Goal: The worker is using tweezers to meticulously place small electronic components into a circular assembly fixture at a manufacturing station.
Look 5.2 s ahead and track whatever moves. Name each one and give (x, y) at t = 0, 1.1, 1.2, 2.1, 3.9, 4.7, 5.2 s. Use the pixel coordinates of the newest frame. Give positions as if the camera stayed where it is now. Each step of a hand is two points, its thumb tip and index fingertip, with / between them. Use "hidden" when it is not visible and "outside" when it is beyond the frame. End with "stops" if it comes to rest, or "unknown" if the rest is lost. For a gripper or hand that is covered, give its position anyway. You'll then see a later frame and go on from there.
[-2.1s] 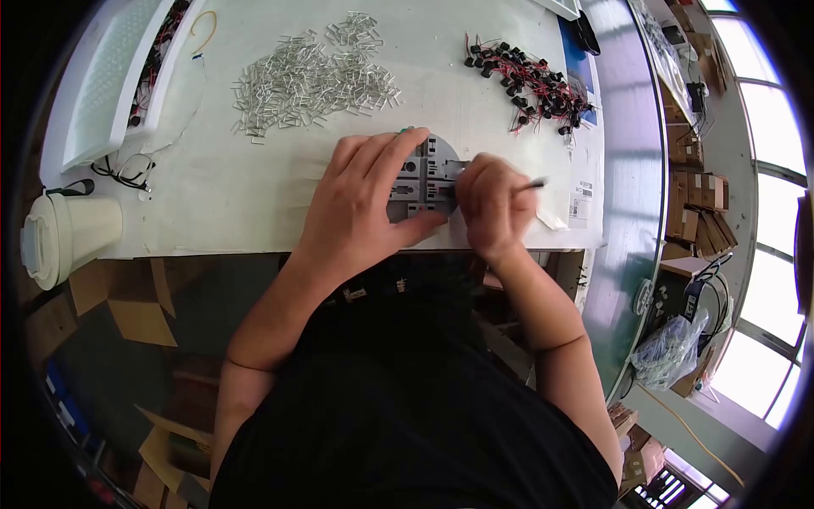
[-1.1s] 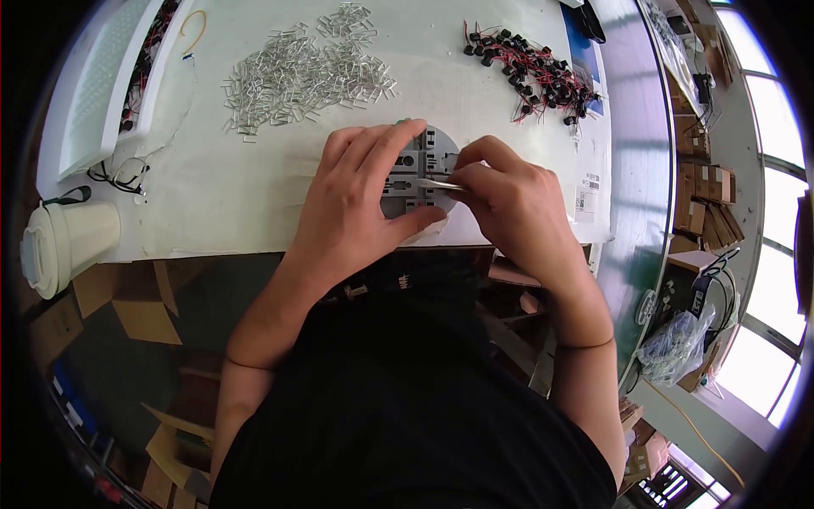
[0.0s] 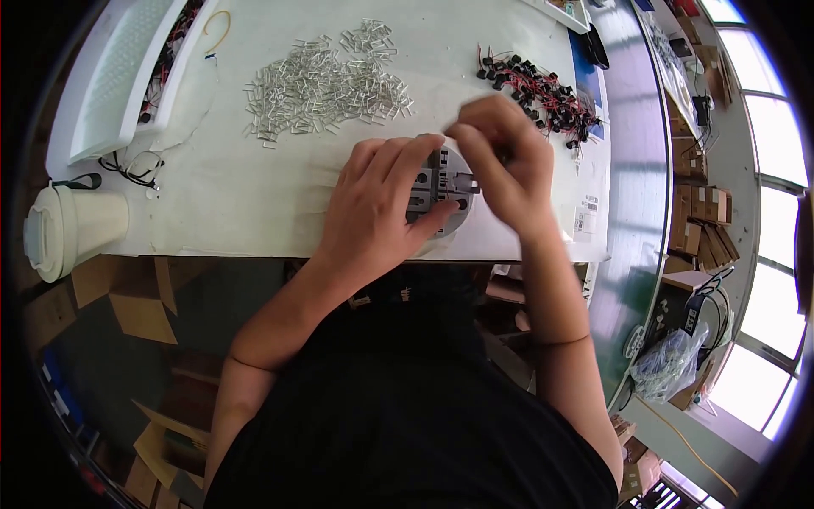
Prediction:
metal tweezers: hidden (449, 80) (452, 86) (513, 94) (463, 120) (504, 121) (528, 151)
round gray plastic housing: (431, 191) (436, 194) (442, 196) (448, 187) (440, 191) (448, 192) (444, 196)
small green plastic block: hidden (420, 197) (421, 194) (425, 166) (431, 179) (452, 155) (451, 160)
left hand: (440, 199)/(441, 142) (417, 207)/(430, 179) (424, 211)/(440, 188) (420, 183)/(436, 151) (427, 189)/(441, 162) (446, 163)/(447, 142) (453, 188)/(456, 147)
right hand: (467, 122)/(465, 151) (444, 91)/(453, 87) (449, 101)/(456, 98) (496, 123)/(503, 119) (453, 156)/(470, 163) (487, 124)/(476, 139) (526, 121)/(500, 138)

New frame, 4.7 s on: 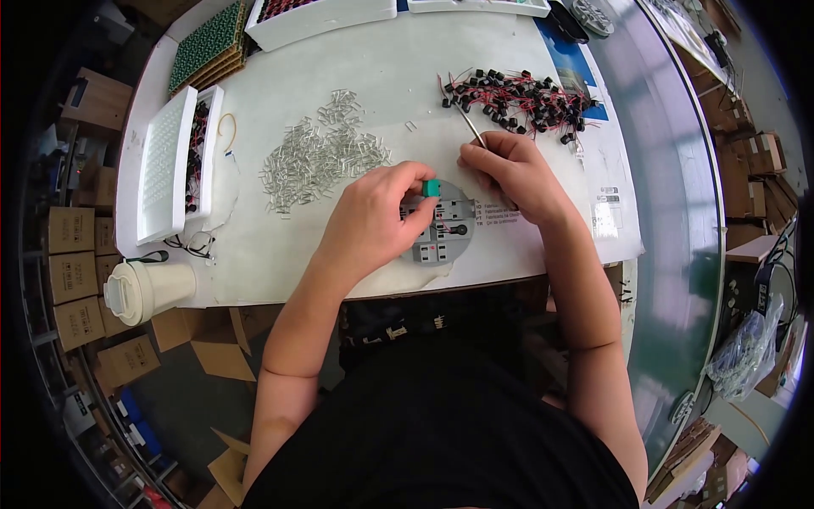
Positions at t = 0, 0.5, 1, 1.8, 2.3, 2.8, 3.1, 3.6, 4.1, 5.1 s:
metal tweezers: (480, 139) (509, 161) (493, 183) (442, 232) (440, 230) (429, 229) (426, 230) (428, 229) (524, 226) (491, 198)
round gray plastic housing: (436, 223) (444, 229) (420, 223) (412, 227) (411, 228) (411, 231) (410, 229) (410, 228) (476, 184) (683, 215)
round gray plastic housing: (593, 18) (593, 18) (593, 18) (593, 18) (593, 18) (593, 18) (593, 18) (593, 18) (593, 18) (428, 199)
small green plastic block: (431, 188) (434, 193) hidden hidden hidden hidden hidden hidden hidden (380, 194)
black buzzer with red wires: (460, 230) (462, 231) (396, 205) (409, 224) (408, 225) (408, 222) (407, 222) (405, 220) hidden hidden
left hand: (428, 197)/(424, 178) (443, 218)/(435, 180) (440, 266)/(414, 204) (440, 277)/(403, 190) (440, 277)/(404, 189) (442, 276)/(403, 189) (442, 275)/(402, 188) (438, 272)/(402, 187) (386, 233)/(390, 212) (417, 253)/(385, 183)
right hand: (461, 148)/(461, 165) (495, 132)/(479, 157) (506, 174)/(499, 186) (453, 237)/(475, 238) (451, 237)/(475, 238) (453, 235)/(470, 234) (454, 238)/(468, 235) (466, 240)/(472, 237) (515, 202)/(524, 171) (515, 193)/(506, 179)

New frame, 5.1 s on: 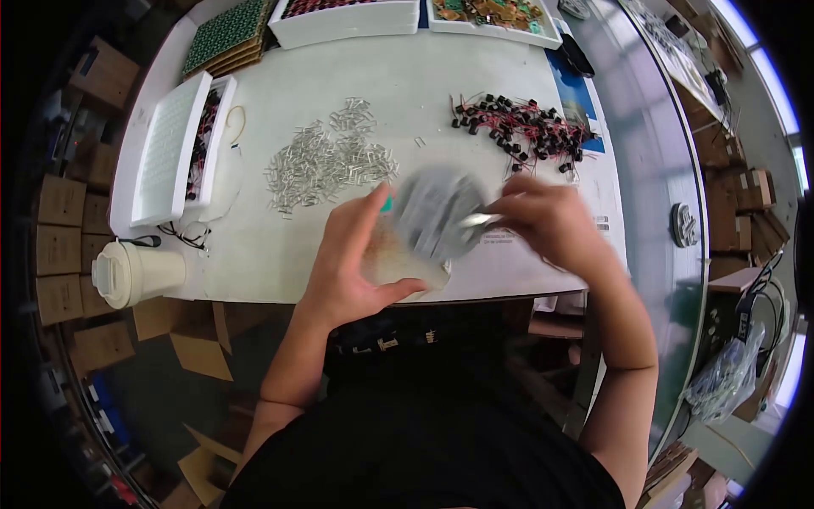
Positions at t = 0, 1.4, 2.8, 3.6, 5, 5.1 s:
metal tweezers: (490, 219) (440, 161) (499, 130) (481, 173) (526, 218) (494, 215)
round gray plastic housing: (439, 214) (406, 239) (429, 239) stops
small green plastic block: (387, 205) (403, 212) hidden hidden (431, 203) (431, 203)
black buzzer with red wires: hidden hidden (455, 150) (443, 194) (449, 243) (448, 244)
left hand: (416, 266)/(394, 195) (424, 275)/(407, 198) (429, 217)/(421, 206) (428, 200)/(426, 198) (432, 272)/(415, 190) (433, 272)/(417, 188)
right hand: (513, 216)/(506, 203) (433, 200)/(444, 179) (479, 140)/(480, 145) (444, 201)/(444, 184) (478, 211)/(471, 237) (471, 207)/(462, 238)

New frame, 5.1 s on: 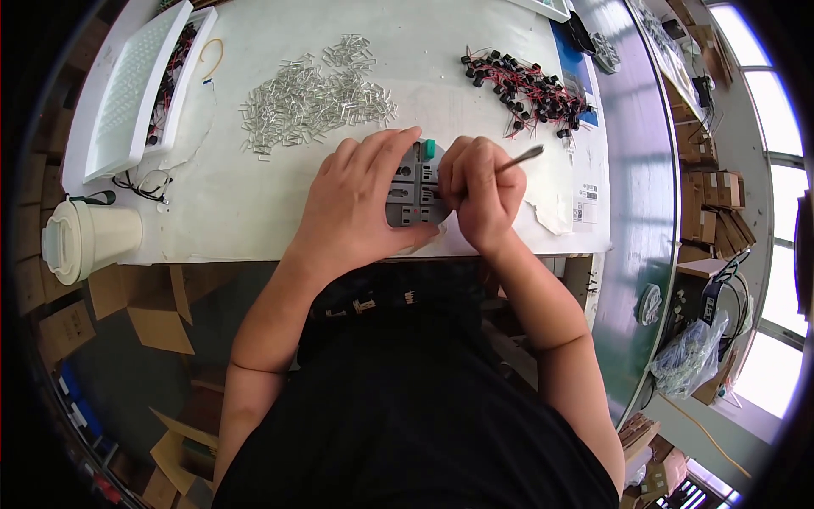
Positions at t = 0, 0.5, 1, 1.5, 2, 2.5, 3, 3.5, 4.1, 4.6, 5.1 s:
metal tweezers: (506, 165) (645, 185) (493, 155) (455, 183) (443, 182) (436, 184) stops
round gray plastic housing: (417, 187) (427, 177) (436, 156) (438, 177) (439, 177) (440, 177) (441, 178) (440, 176) (438, 179) stops
black buzzer with red wires: (444, 194) (444, 198) (408, 153) (412, 174) stops
left hand: (422, 224)/(416, 130) (431, 215)/(441, 126) (434, 218)/(414, 119) (432, 232)/(421, 130) stops
right hand: (486, 153)/(466, 187) (679, 175)/(620, 187) (505, 154)/(495, 174) (472, 183)/(493, 191) (462, 186)/(485, 192) (452, 191)/(477, 197) (456, 189)/(482, 198) (454, 188)/(481, 196) (457, 192)/(484, 197) (462, 193)/(486, 196) (459, 193)/(479, 194)

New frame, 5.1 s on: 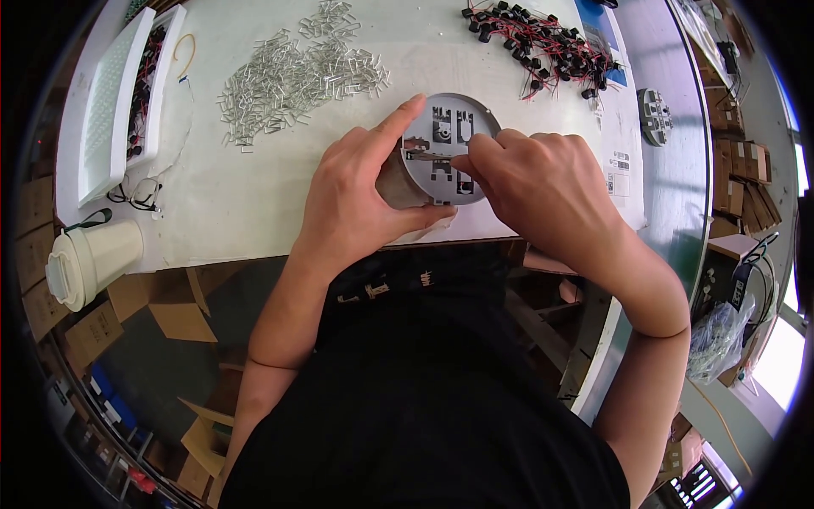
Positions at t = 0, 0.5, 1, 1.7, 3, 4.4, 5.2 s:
metal tweezers: (441, 158) (443, 155) (574, 99) (516, 116) (717, 187) (392, 47) (454, 23)
round gray plastic housing: (450, 149) (448, 147) (438, 127) (426, 150) (704, 170) stops
round gray plastic housing: (654, 117) (654, 117) (654, 117) (654, 117) (654, 117) (392, 177) (405, 162)
small green plastic block: hidden hidden hidden (416, 107) (342, 129) (380, 134) (381, 118)
left hand: (440, 212)/(424, 97) (434, 211)/(423, 101) (449, 159)/(423, 90) (424, 189)/(422, 82) (344, 150)/(356, 128) (409, 228)/(402, 142) (424, 215)/(408, 118)
right hand: (472, 167)/(495, 167) (475, 165)/(503, 169) (583, 81)/(530, 127) (505, 91)/(469, 147) (698, 172)/(690, 191) (392, 70)/(385, 56) (435, 62)/(437, 60)

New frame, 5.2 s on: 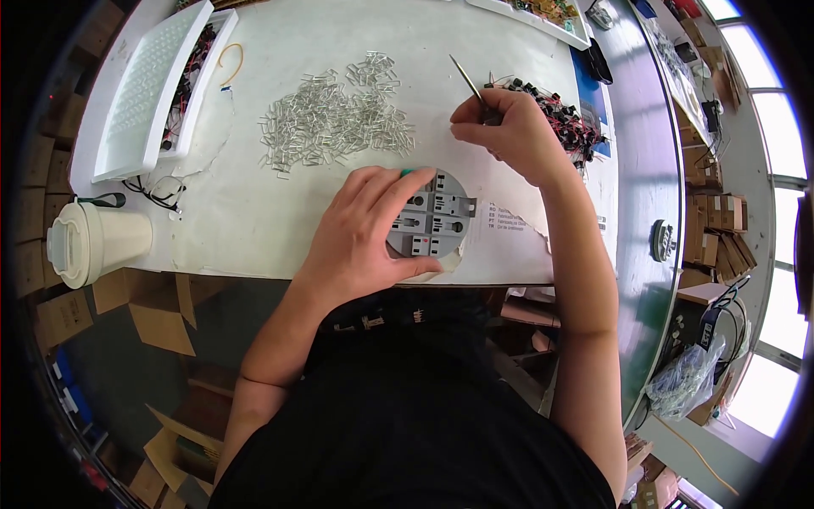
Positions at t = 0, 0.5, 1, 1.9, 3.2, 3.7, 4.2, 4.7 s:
metal tweezers: (477, 95) (491, 99) (459, 133) (500, 139) (584, 148) (539, 107) (575, 155) (534, 201)
small green plastic block: (407, 172) (403, 173) (402, 172) (384, 173) (432, 166) (440, 170) (451, 176) (451, 176)
black buzzer with red wires: hidden hidden hidden hidden (533, 157) (531, 154) (532, 177) (488, 211)
left hand: (431, 260)/(433, 176) (427, 259)/(429, 175) (430, 258)/(427, 174) (413, 200)/(400, 155) (430, 178)/(421, 160) (440, 260)/(462, 176) (477, 238)/(476, 142) (471, 220)/(466, 212)
right hand: (456, 128)/(456, 125) (470, 137)/(471, 128) (443, 173)/(454, 161) (469, 142)/(470, 158) (566, 127)/(559, 135) (521, 127)/(533, 121) (539, 178)/(536, 170) (475, 219)/(486, 199)

